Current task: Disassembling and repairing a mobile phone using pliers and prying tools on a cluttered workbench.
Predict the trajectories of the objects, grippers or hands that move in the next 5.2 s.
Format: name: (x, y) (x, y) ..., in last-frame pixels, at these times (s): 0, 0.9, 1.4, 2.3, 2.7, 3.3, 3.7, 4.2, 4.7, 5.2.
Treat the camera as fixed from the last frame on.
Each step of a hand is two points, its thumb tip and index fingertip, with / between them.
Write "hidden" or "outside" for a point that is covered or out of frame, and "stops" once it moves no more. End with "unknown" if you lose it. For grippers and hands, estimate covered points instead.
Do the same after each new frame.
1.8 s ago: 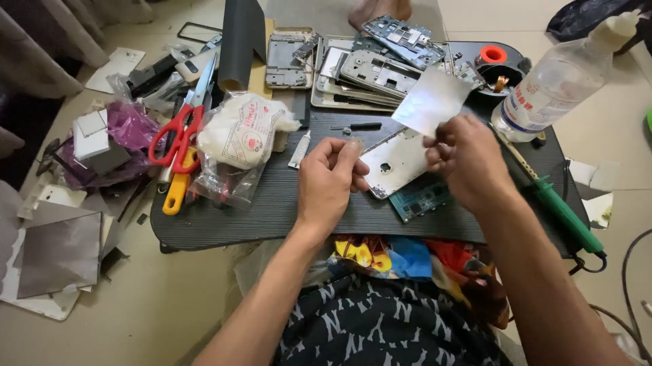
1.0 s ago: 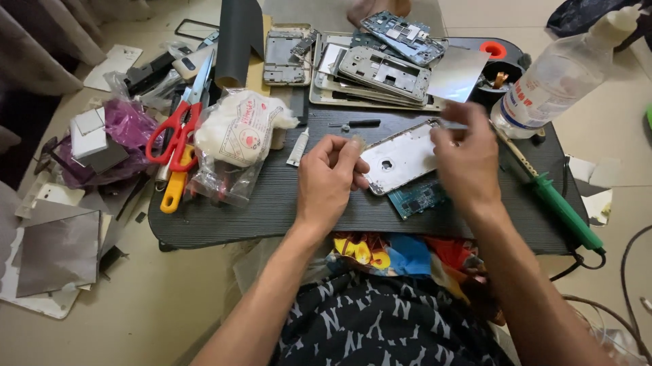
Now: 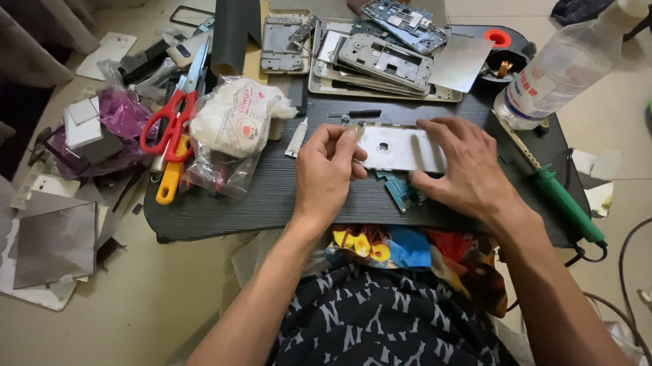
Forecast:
silver phone back housing: (403, 148) (402, 143) (397, 152) (407, 162) (420, 162) (421, 161) (426, 148) (420, 137) (418, 98) (443, 95)
double-edge razor blade: (357, 133) (348, 122) (348, 120) (356, 126) (354, 126) (355, 127) (355, 127) (356, 126) (352, 123) (346, 120)
left hand: (353, 131)/(359, 141) (341, 129)/(341, 129) (344, 132)/(345, 134) (352, 131)/(353, 133) stops
right hand: (405, 172)/(416, 120) (395, 175)/(435, 128) (395, 185)/(419, 133) (442, 149)/(448, 140) (446, 146)/(445, 140) (444, 145)/(443, 142) (492, 88)/(468, 102) (507, 107)/(453, 105) (380, 134)/(399, 117) (416, 124)/(414, 124)

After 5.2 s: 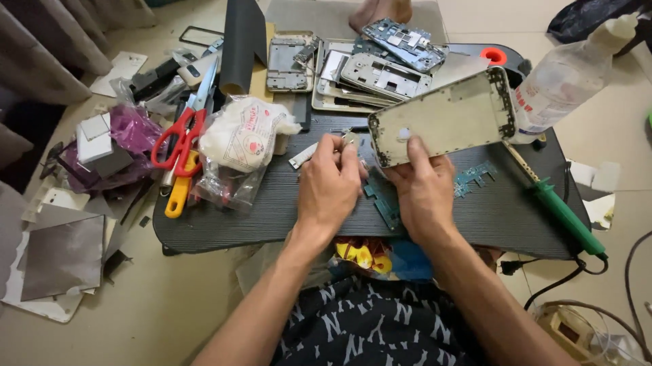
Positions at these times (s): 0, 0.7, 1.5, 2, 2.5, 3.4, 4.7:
silver phone back housing: (442, 117) (444, 131) (435, 130) (423, 136) (423, 136) (427, 134) (442, 140)
left hand: (352, 147)/(357, 154) (368, 162)/(365, 169) (361, 161)/(359, 169) (359, 162)/(357, 171) (364, 165)/(362, 172) (364, 164)/(360, 170) (357, 156)/(360, 164)
right hand: (417, 143)/(415, 142) (397, 150)/(411, 142) (395, 157)/(395, 159) (381, 159)/(379, 150) (386, 157)/(382, 147) (382, 154)/(385, 144) (404, 152)/(406, 149)

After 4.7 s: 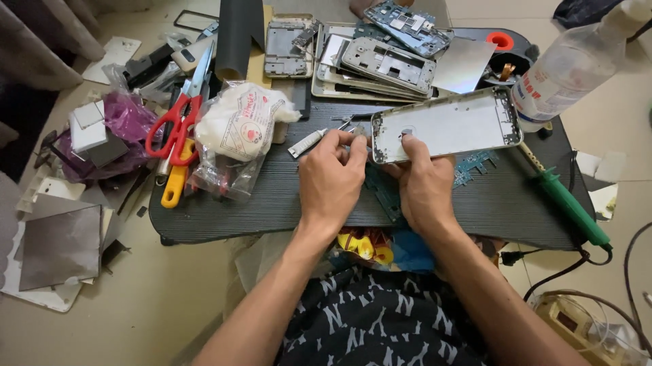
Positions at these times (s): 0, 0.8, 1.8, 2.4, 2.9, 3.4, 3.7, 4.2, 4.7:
silver phone back housing: (446, 125) (445, 119) (436, 121) (434, 122) stops
left hand: (359, 142)/(362, 150) (368, 153)/(361, 164) (363, 151)/(360, 161) (362, 147)/(359, 159) (359, 145)/(357, 154) stops
right hand: (407, 138)/(409, 135) (403, 140)/(385, 156) (390, 138)/(398, 126) (389, 141)/(391, 127) stops

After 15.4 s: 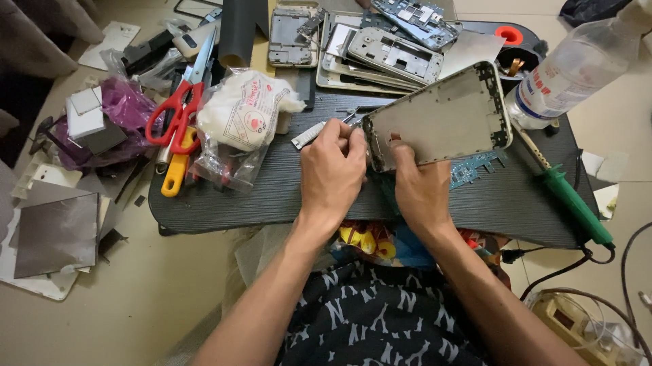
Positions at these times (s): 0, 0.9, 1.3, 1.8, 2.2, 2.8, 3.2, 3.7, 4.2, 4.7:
silver phone back housing: (438, 118) (436, 119) (457, 100) (433, 114) (406, 125) (410, 128) (403, 126) (430, 104) (407, 111) (414, 110)
metal tweezers: (344, 119) (344, 119) (341, 126) (342, 124) (341, 126) (329, 120) (328, 117) (349, 146) (341, 144) (354, 174)
left hand: (356, 133)/(360, 144) (355, 132)/(358, 142) (352, 141)/(350, 153) (349, 146)/(336, 148) (337, 139)/(329, 129) (331, 122)/(326, 120) (316, 128)/(328, 132) (350, 160)/(340, 157) (356, 154)/(337, 152) (359, 174)/(348, 187)
right hand: (387, 144)/(388, 135) (387, 143)/(389, 131) (418, 103)/(429, 114) (418, 120)/(443, 109) (413, 121)/(422, 111) (418, 123)/(423, 118) (415, 119)/(415, 111) (440, 100)/(442, 94) (422, 106)/(423, 101) (427, 104)/(432, 107)

